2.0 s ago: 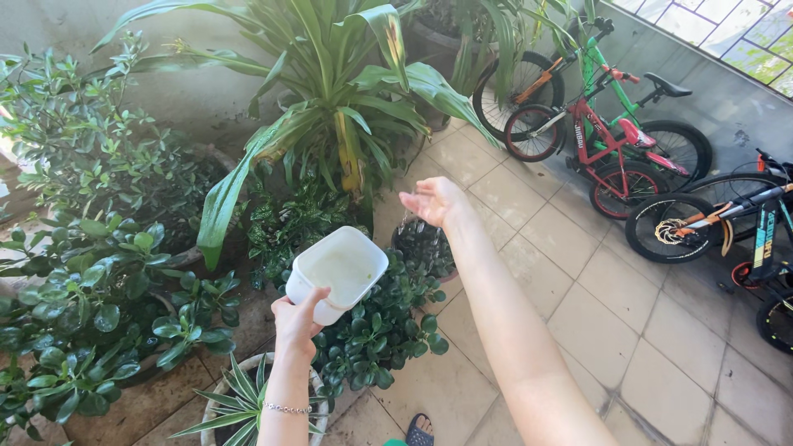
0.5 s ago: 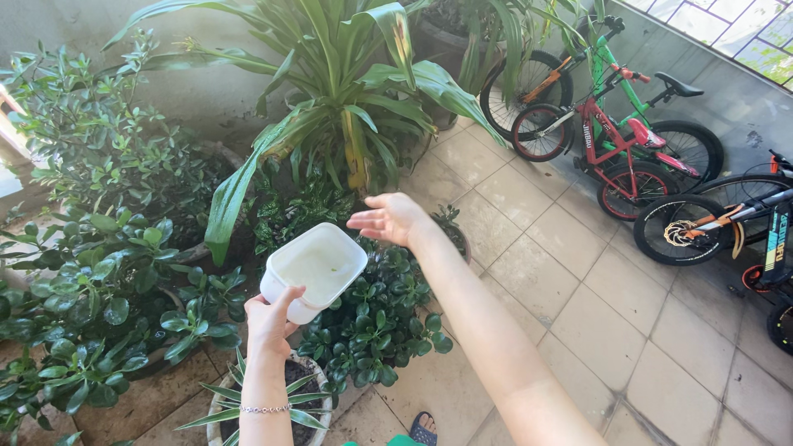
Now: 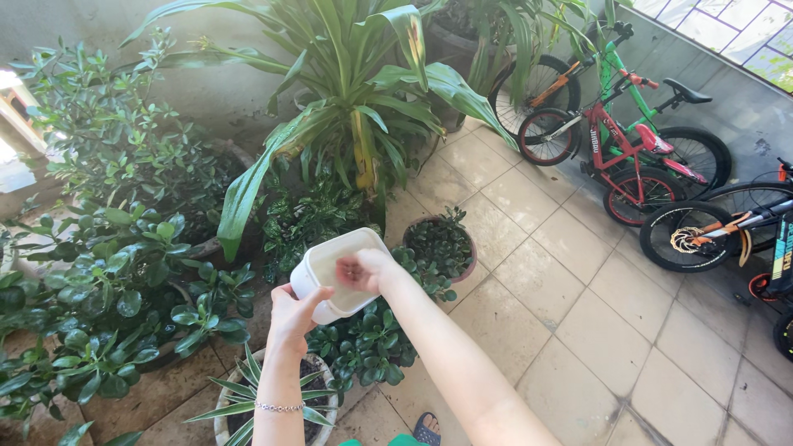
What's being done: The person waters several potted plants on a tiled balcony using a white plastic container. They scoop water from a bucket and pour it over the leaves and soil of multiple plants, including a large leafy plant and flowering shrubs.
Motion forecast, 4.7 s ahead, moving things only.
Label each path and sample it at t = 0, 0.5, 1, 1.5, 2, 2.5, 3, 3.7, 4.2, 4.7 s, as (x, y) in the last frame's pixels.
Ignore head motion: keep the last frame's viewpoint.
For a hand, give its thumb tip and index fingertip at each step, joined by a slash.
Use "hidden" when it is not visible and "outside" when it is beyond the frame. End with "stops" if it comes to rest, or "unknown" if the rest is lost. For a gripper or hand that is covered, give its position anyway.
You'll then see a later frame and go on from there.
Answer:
white plastic container: (339, 273) (328, 282) (365, 265) (464, 241) (503, 216) (464, 196) (395, 308) outside outside outside
left hand: (330, 289)/(299, 285) (315, 297)/(285, 297) (352, 282)/(323, 283) (457, 260)/(436, 261) (495, 232)/(474, 234) (465, 220)/(439, 220) (419, 332)/(387, 354) outside outside outside
right hand: (345, 253)/(341, 257) (381, 195)/(378, 199) (409, 206)/(403, 209) (498, 208)/(487, 210) (532, 191)/(520, 193) (462, 171)/(453, 176) (360, 281)/(354, 286) outside outside outside

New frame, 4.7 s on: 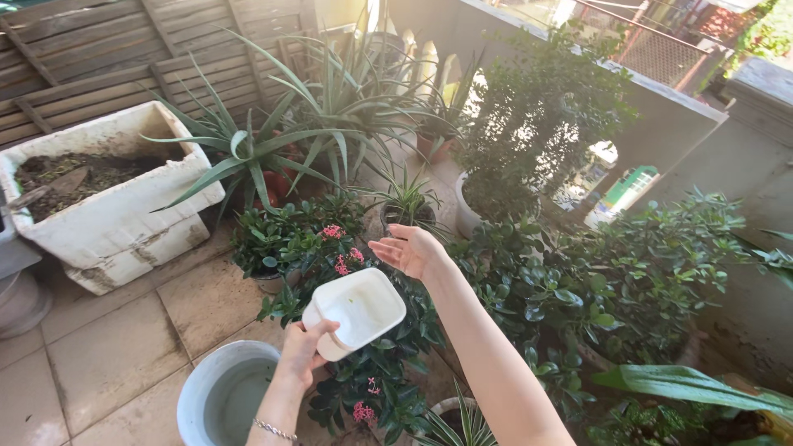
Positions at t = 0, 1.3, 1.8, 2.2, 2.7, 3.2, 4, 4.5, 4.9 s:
white plastic container: (354, 312) (337, 285) (340, 290) (318, 286) (328, 270) (341, 278) (348, 257) (406, 244) (435, 207)
left hand: (335, 325)/(330, 320) (319, 290)/(316, 286) (326, 290)/(326, 289) (304, 289)/(305, 285) (315, 275)/(304, 269) (327, 280)/(330, 279) (310, 259)/(316, 259) (352, 243)/(367, 257) (402, 250)/(404, 253)
right hand: (394, 230)/(383, 234) (382, 238)/(379, 241) (385, 251)/(381, 249) (396, 207)/(388, 209) (366, 240)/(363, 242) (372, 242)/(365, 241) (395, 231)/(395, 245) (443, 239)/(442, 246) (446, 199)/(501, 198)

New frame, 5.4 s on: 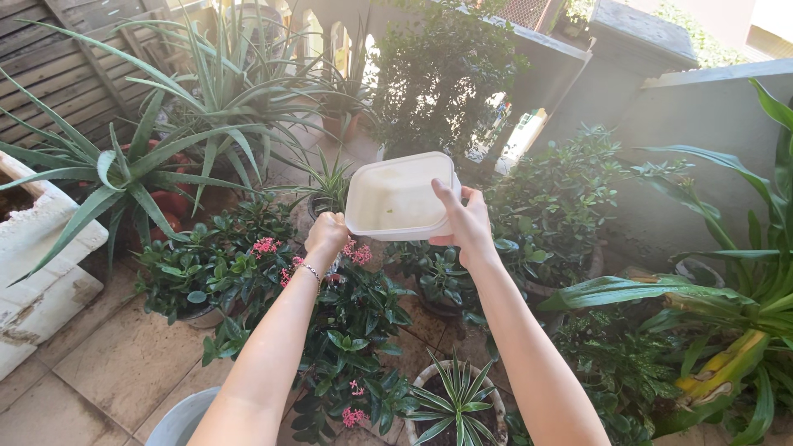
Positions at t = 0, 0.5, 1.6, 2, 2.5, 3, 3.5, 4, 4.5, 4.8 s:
white plastic container: (401, 196) (389, 193) (394, 213) (381, 204) (416, 234) (569, 328) (682, 399) (695, 403) (672, 403) (687, 402)
left hand: (344, 218)/(346, 229) (346, 239)/(349, 244) (333, 246)/(337, 247) (343, 238)/(346, 247) (364, 237)/(363, 247) (482, 311)/(484, 315) (560, 362)/(558, 373) (561, 343)/(549, 363) (552, 351)/(548, 366) (568, 358)/(554, 370)
right hand: (434, 181)/(455, 186) (397, 188)/(448, 170) (408, 215)/(445, 202) (405, 208)/(430, 204) (457, 242)/(449, 242) (594, 354)/(632, 358) (687, 424)/(776, 429) (739, 445)/(777, 443) (679, 431)/(759, 425) (724, 444)/(762, 442)

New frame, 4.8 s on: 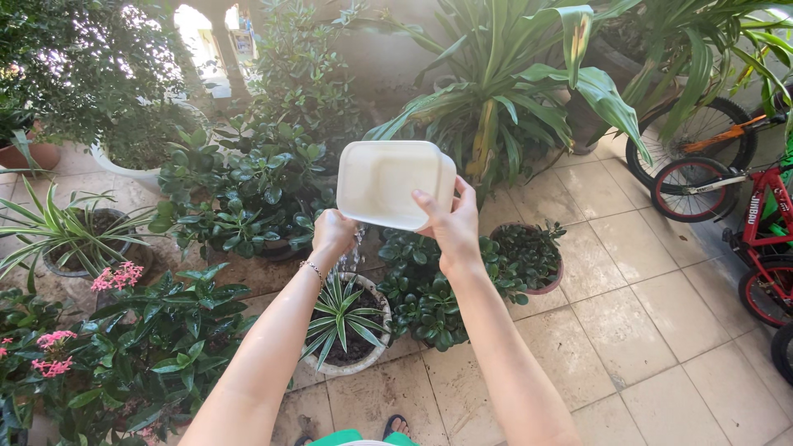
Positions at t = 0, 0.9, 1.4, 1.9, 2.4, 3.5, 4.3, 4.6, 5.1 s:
white plastic container: (394, 185) (399, 197) (410, 222) (293, 298) outside outside outside outside (189, 383)
left hand: (354, 215)/(353, 232) (362, 229)/(364, 239) (346, 237)/(352, 224) (222, 332)/(232, 307) outside outside outside outside (135, 423)/(164, 408)
right hand: (416, 194)/(449, 175) (410, 212)/(454, 174) (449, 225)/(436, 223) (332, 290)/(328, 288) outside outside outside outside (224, 365)/(225, 362)

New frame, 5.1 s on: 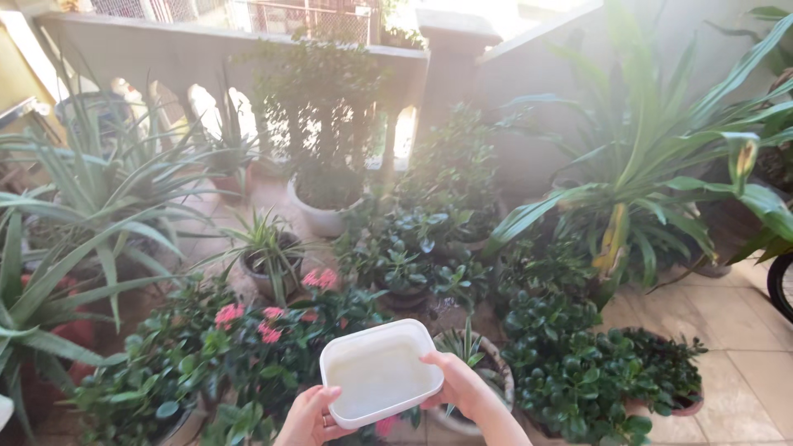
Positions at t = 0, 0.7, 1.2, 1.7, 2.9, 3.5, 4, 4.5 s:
white plastic container: (380, 372) (429, 257) (431, 239) (413, 222) (412, 212) (427, 213) stops
left hand: (332, 392)/(343, 392) (418, 270)/(415, 279) (420, 246)/(415, 256) (405, 228)/(401, 237) (404, 217)/(401, 226) (420, 215)/(414, 224) stops
right hand: (424, 359)/(413, 362) (450, 237)/(445, 236) (434, 242)/(436, 242) (441, 148)/(430, 153) (441, 136)/(439, 148) (432, 217)/(430, 217) (456, 146)/(451, 155) (431, 220)/(429, 226)

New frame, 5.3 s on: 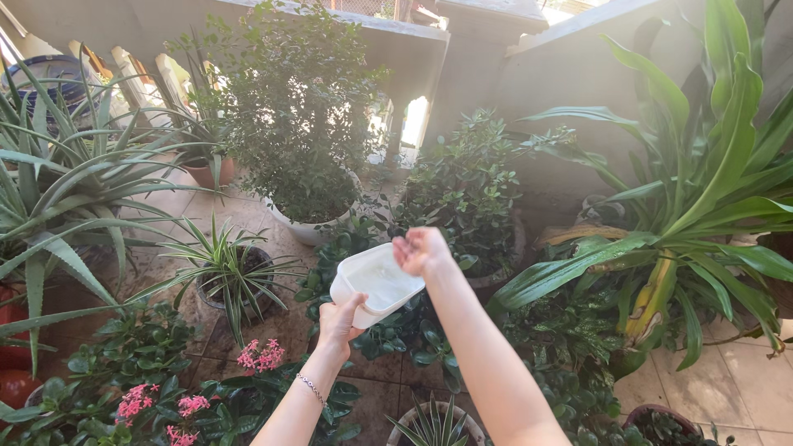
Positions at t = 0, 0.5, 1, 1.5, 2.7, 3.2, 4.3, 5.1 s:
white plastic container: (378, 284) (393, 298) (396, 291) (447, 314) (519, 263) (565, 174) (585, 116) (584, 143)
left hand: (363, 296)/(362, 294) (381, 306)/(380, 308) (381, 304)/(381, 304) (428, 325)/(418, 324) (485, 246)/(486, 261) (523, 142)/(531, 174) (530, 117)/(525, 131) (503, 135)/(500, 141)
right hand: (411, 229)/(404, 233) (418, 238)/(404, 240) (430, 241)/(420, 244) (490, 298)/(483, 296) (578, 252)/(557, 261) (614, 176)/(591, 184) (609, 99)/(612, 119) (612, 123)/(610, 146)

